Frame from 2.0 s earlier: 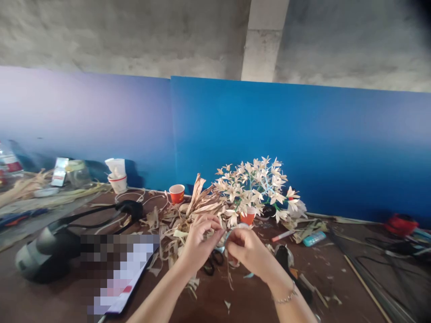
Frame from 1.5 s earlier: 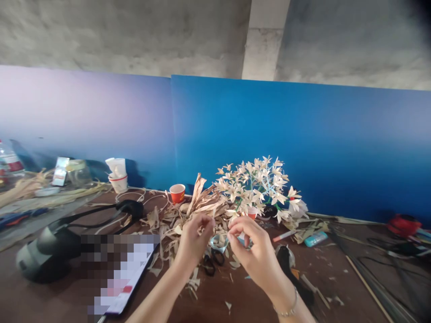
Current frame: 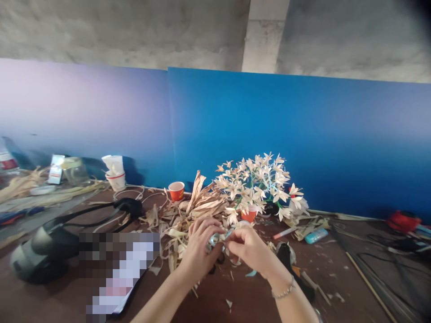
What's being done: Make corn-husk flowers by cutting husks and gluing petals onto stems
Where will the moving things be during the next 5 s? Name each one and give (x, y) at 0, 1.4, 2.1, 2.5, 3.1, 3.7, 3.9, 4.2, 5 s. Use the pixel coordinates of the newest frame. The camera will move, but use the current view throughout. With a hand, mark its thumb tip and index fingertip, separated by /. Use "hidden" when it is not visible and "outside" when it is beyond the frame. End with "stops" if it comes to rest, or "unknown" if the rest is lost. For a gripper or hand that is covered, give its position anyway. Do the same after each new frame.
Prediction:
thin green flower stem: (223, 237) (223, 239) (220, 238) (215, 233) (216, 233) (216, 232) (225, 240) (233, 242) (234, 242)
left hand: (220, 241)/(224, 237) (220, 233)/(218, 237) (217, 230)/(215, 234) (211, 226)/(210, 230) (210, 225)/(208, 230) (209, 225)/(208, 225) (214, 237)/(217, 228) (231, 248)/(238, 246) (230, 250)/(233, 251)
right hand: (228, 246)/(228, 254) (227, 247)/(222, 237) (221, 241)/(224, 253) (228, 247)/(224, 243) (229, 242)/(228, 243) (232, 245)/(233, 246) (234, 244)/(237, 250) (236, 247)/(234, 253) (239, 248)/(236, 254)

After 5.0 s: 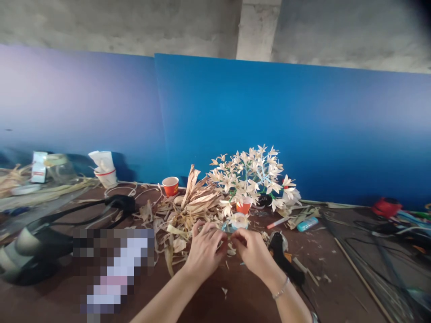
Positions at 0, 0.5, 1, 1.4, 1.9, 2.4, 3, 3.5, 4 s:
left hand: (224, 241)/(228, 242) (225, 235)/(227, 238) (222, 232)/(223, 236) (227, 238)/(228, 241) (228, 237)/(224, 253) (224, 236)/(228, 238) (224, 237)/(227, 242) stops
right hand: (234, 239)/(230, 245) (228, 236)/(228, 241) (229, 235)/(227, 232) (229, 235)/(225, 237) (230, 232)/(228, 239) (233, 229)/(232, 236) (230, 232)/(230, 239) (229, 232)/(231, 241) (228, 232)/(232, 243)

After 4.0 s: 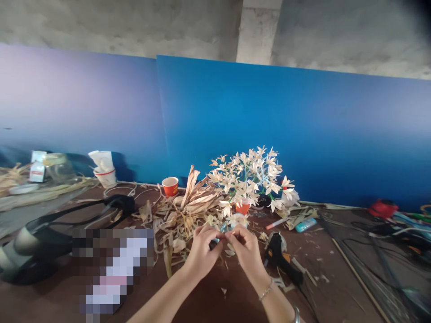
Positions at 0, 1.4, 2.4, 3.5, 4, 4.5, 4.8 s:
black hot glue gun: (281, 258) (276, 251) (244, 254) (244, 255) (244, 255) (275, 252) (274, 252)
left hand: (224, 238)/(226, 243) (216, 232)/(218, 236) (222, 237)/(225, 244) (223, 238)/(226, 245) (224, 237)/(227, 243) (222, 236)/(224, 242) (221, 235)/(223, 242)
right hand: (228, 233)/(231, 243) (287, 266)/(285, 252) (241, 256)/(240, 261) (243, 256)/(241, 260) (243, 256)/(242, 261) (281, 265)/(279, 253) (280, 259)/(277, 251)

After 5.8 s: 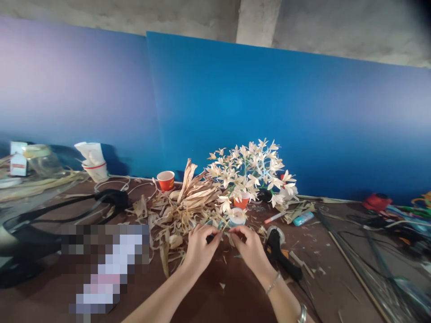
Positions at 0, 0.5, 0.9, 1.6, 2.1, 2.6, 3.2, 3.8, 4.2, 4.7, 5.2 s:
black hot glue gun: (281, 255) (281, 255) (281, 255) (281, 255) (281, 255) (281, 255) (281, 255) (281, 255) (281, 255) (274, 247) (274, 237)
left hand: (219, 233)/(221, 238) (220, 236)/(223, 242) (223, 238)/(225, 242) (223, 235)/(225, 241) (228, 238)/(228, 238) (225, 238)/(227, 239) (225, 239)/(228, 239) (227, 241)/(228, 240) (228, 239)/(228, 240) (225, 234)/(223, 239) (223, 232)/(221, 237)
right hand: (234, 233)/(229, 234) (231, 235)/(231, 237) (233, 234)/(231, 237) (236, 231)/(236, 226) (236, 227)/(236, 235) (234, 229)/(234, 235) unknown

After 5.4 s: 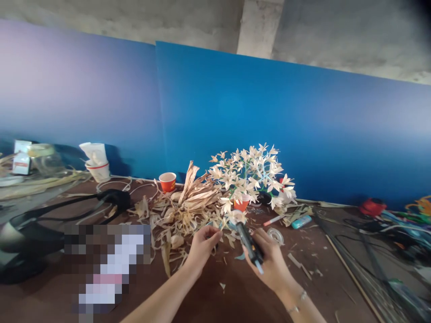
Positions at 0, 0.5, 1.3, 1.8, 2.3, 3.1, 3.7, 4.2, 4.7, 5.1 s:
black hot glue gun: (249, 246) (238, 249) (238, 250) (248, 242) (259, 246) (278, 253) stops
right hand: (252, 250)/(249, 248) (238, 254)/(234, 252) (239, 255)/(235, 252) (254, 252)/(251, 243) (263, 244)/(260, 241) (230, 229)/(225, 228) stops

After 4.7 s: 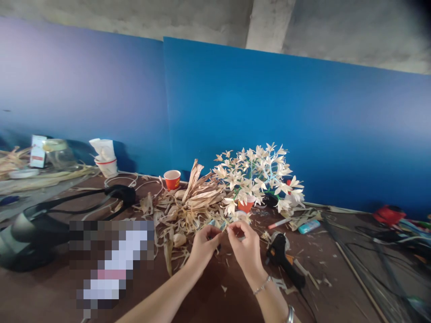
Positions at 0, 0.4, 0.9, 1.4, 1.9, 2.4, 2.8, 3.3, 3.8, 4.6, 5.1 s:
black hot glue gun: (284, 259) (284, 259) (281, 255) (279, 252) (245, 249) (242, 250) (242, 250) (242, 251) (259, 249) (288, 258) (288, 258)
right hand: (231, 228)/(229, 230) (232, 228)/(229, 230) (255, 224)/(254, 224) (285, 264)/(287, 255) (244, 250)/(242, 250) (243, 251)/(238, 249) (244, 253)/(239, 251) (245, 255)/(238, 249) (264, 257)/(262, 247) (239, 243)/(230, 240) (236, 233)/(232, 235)

